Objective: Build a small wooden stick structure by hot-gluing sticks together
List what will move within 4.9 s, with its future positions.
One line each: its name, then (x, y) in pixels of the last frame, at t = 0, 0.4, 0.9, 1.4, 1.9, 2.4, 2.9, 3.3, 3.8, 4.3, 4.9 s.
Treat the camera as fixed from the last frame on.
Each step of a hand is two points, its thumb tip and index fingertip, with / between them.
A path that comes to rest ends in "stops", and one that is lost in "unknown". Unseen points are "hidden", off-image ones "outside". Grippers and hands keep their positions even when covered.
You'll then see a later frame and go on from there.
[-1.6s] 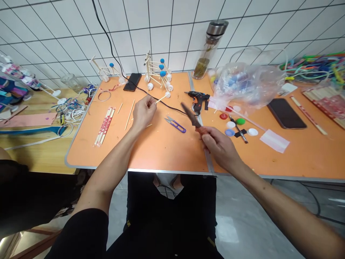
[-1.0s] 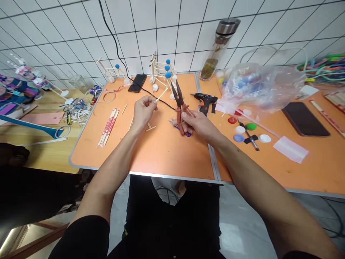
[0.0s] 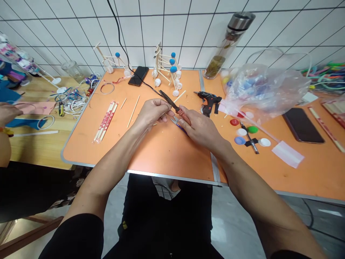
red-handled pliers: (179, 111) (179, 111) (177, 111) (177, 112) (176, 117) (173, 136) (179, 142) (177, 140) (179, 144) stops
wooden stick: (173, 104) (173, 105) (170, 108) (169, 108) (166, 115) (156, 142) (164, 120) (169, 125) (157, 113) (156, 113) (176, 123)
short wooden stick piece: hidden hidden hidden hidden hidden hidden (170, 128) (170, 128) (170, 128) (167, 129) (171, 117)
left hand: (171, 108)/(169, 109) (171, 109)/(169, 111) (170, 109)/(170, 111) (170, 111)/(169, 111) (168, 115)/(168, 116) (163, 136)/(163, 138) (164, 122)/(164, 127) (171, 127)/(172, 128) (171, 102)/(169, 106) (155, 90)/(160, 96) (179, 97)/(185, 101)
right hand: (178, 119)/(177, 108) (179, 120)/(176, 113) (178, 120)/(176, 114) (179, 119)/(176, 119) (176, 123)/(179, 128) (177, 142)/(175, 144) (181, 144)/(186, 145) (179, 143)/(183, 143) (181, 150)/(185, 144) (178, 134)/(171, 129) (177, 112)/(176, 111)

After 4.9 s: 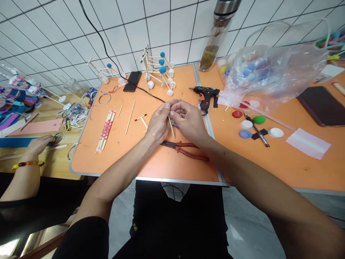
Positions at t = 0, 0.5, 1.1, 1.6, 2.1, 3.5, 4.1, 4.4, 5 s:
wooden stick: (171, 125) (168, 110) stops
short wooden stick piece: (166, 119) (167, 107) (168, 106) (168, 107) (168, 108) (166, 107) (168, 108) stops
left hand: (170, 99)/(177, 102) (170, 98)/(172, 100) (174, 105)/(171, 108) (172, 104)/(169, 105) (172, 104)/(169, 106) (170, 103)/(168, 105) (170, 103)/(169, 105) (167, 97)/(169, 104) (164, 98)/(168, 107)
right hand: (171, 114)/(170, 113) (170, 113)/(169, 115) (172, 110)/(172, 113) (174, 112)/(173, 113) (174, 112)/(172, 114) (170, 113)/(173, 115) (170, 113)/(174, 117) (171, 112)/(175, 116) (176, 114)/(177, 116)

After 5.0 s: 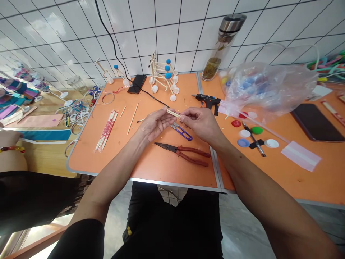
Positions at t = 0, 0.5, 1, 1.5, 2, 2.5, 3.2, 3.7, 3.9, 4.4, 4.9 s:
red-handled pliers: (178, 150) (178, 150) (178, 150) (180, 150) (199, 138) (187, 122) (184, 118) (184, 118) (184, 118) (184, 119) (182, 117)
wooden stick: (174, 114) (176, 123) (176, 129) (174, 105) (167, 100) (172, 102) (176, 108) (176, 110) (176, 110) (177, 111) (174, 110)
short wooden stick piece: (174, 112) (177, 122) (176, 127) (166, 114) (162, 109) (167, 110) (171, 114) (171, 116) (171, 115) (171, 117) (169, 115)
left hand: (169, 102)/(172, 111) (171, 123)/(176, 123) (169, 131)/(171, 136) (169, 119)/(167, 120) (168, 112)/(164, 114) (171, 116)/(168, 116) (171, 120)/(175, 117) (171, 122)/(176, 118) (171, 122)/(176, 118) (172, 123)/(176, 119) (170, 121)/(173, 117)
right hand: (180, 118)/(180, 120) (184, 123)/(182, 128) (183, 125)/(181, 129) (187, 159)/(188, 150) (191, 144)/(191, 150) (184, 131)/(185, 134) (183, 126)/(182, 128) (185, 125)/(185, 129) (186, 126)/(186, 130) (185, 125)/(187, 131) (181, 124)/(189, 128)

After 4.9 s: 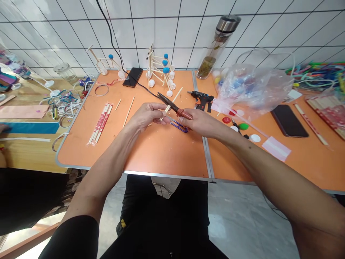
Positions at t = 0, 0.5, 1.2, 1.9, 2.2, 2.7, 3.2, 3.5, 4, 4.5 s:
red-handled pliers: (179, 112) (161, 114) (179, 137) stops
wooden stick: (171, 104) (148, 116) (143, 91) (168, 103) (173, 104) (169, 112) (167, 114) (165, 115) (158, 119) (164, 111)
short wooden stick piece: (167, 109) (149, 113) (142, 88) (168, 100) (174, 103) (171, 111) (169, 113) (167, 114) (161, 117) (165, 110)
H-shaped wooden stick frame: (148, 123) (148, 123) (148, 123) (148, 123) (148, 123) (145, 120) (145, 119) (148, 117) (157, 115) (164, 108)
left hand: (167, 115)/(170, 112) (149, 117)/(151, 114) (149, 91)/(142, 92) (178, 103)/(169, 107) (154, 99)/(151, 98) (141, 115)/(141, 113) (139, 111)/(142, 112) (144, 109)/(146, 108) (156, 109)/(154, 104) (162, 96)/(158, 101)
right hand: (177, 118)/(185, 122) (162, 123)/(166, 123) (181, 142)/(186, 138) (167, 110)/(168, 105) (176, 112)/(172, 109) (175, 118)/(172, 118) (172, 118)/(171, 119) (168, 120)/(168, 121) (161, 124)/(162, 125) (162, 118)/(165, 119)

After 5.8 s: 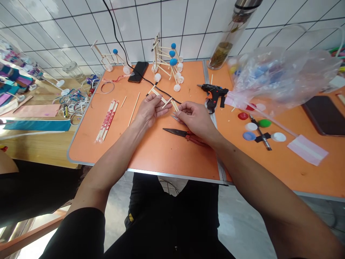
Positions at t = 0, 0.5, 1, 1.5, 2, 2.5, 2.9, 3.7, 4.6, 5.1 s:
wooden stick: (174, 106) (170, 111) (170, 111) (171, 111) (171, 111) (171, 111) (171, 111) (171, 111) (167, 108) (157, 104)
H-shaped wooden stick frame: (159, 96) (160, 96) (161, 96) (162, 95) (162, 95) (162, 95) (163, 95) (162, 95) (156, 92) (146, 88)
left hand: (167, 92)/(159, 100) (170, 98)/(160, 97) (172, 98)/(161, 96) (170, 102)/(163, 93) (171, 100)/(163, 92) (170, 104)/(163, 93) (170, 105)/(163, 92) (170, 105)/(163, 95) (165, 98)/(156, 89) (154, 96)/(146, 87)

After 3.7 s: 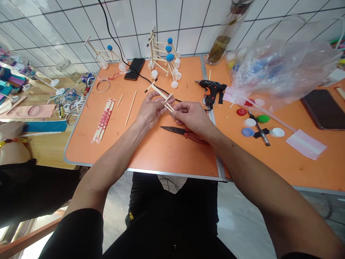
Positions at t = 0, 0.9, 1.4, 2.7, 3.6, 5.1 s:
wooden stick: (169, 109) (164, 106) (154, 102) (149, 99) (164, 108) (177, 125)
short wooden stick piece: (171, 107) (175, 104) (174, 107) (166, 101) hidden (167, 104)
H-shaped wooden stick frame: (159, 92) (153, 89) (143, 85) (137, 83) (156, 92) (150, 116)
left hand: (168, 102)/(160, 93) (162, 95)/(153, 86) (151, 94)/(142, 84) (145, 92)/(138, 81) (162, 104)/(156, 92) (155, 121)/(149, 115)
right hand: (170, 115)/(173, 114) (176, 110)/(176, 111) (177, 111)/(176, 113) (173, 97)/(168, 98) (167, 113)/(164, 112) (183, 125)/(187, 129)

